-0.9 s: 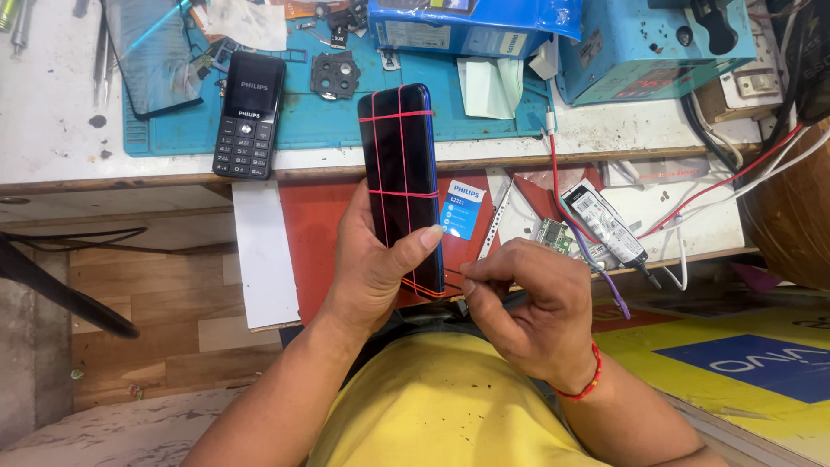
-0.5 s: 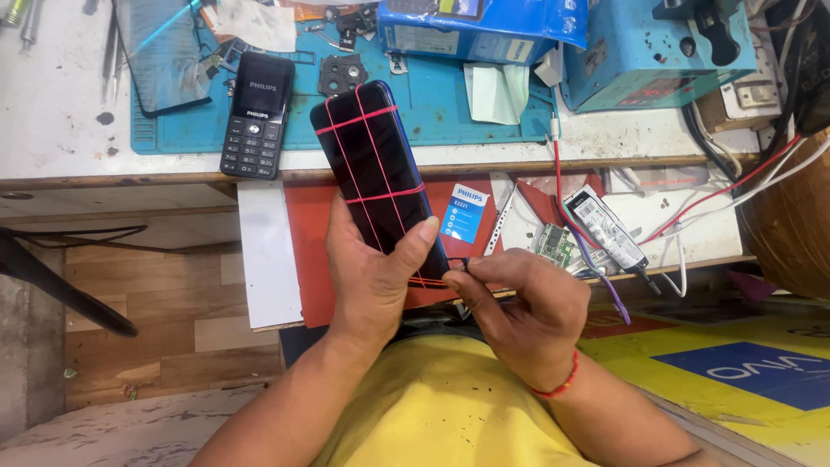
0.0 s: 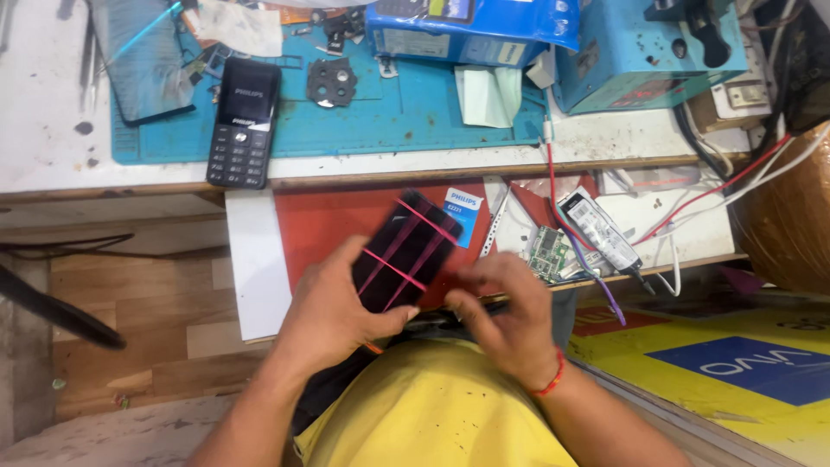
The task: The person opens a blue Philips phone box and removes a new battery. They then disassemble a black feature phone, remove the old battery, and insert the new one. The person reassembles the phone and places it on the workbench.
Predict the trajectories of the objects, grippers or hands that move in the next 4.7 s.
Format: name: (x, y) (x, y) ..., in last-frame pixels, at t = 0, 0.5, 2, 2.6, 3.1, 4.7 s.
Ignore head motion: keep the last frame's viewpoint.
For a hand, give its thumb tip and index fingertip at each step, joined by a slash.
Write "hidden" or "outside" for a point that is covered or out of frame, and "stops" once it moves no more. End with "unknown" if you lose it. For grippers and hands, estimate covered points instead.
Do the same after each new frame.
blue smartphone wrapped in rubber bands: (402, 263) (401, 267) (407, 247) (400, 230) (402, 235) hidden
left hand: (413, 302)/(387, 250) (400, 276)/(390, 224) (311, 232)/(276, 212) (345, 249)/(329, 216) (352, 239)/(331, 216) (351, 245)/(333, 239)
right hand: (443, 292)/(461, 267) (424, 284)/(427, 259) (436, 288)/(433, 213) (407, 285)/(425, 197) (402, 306)/(429, 204) unknown

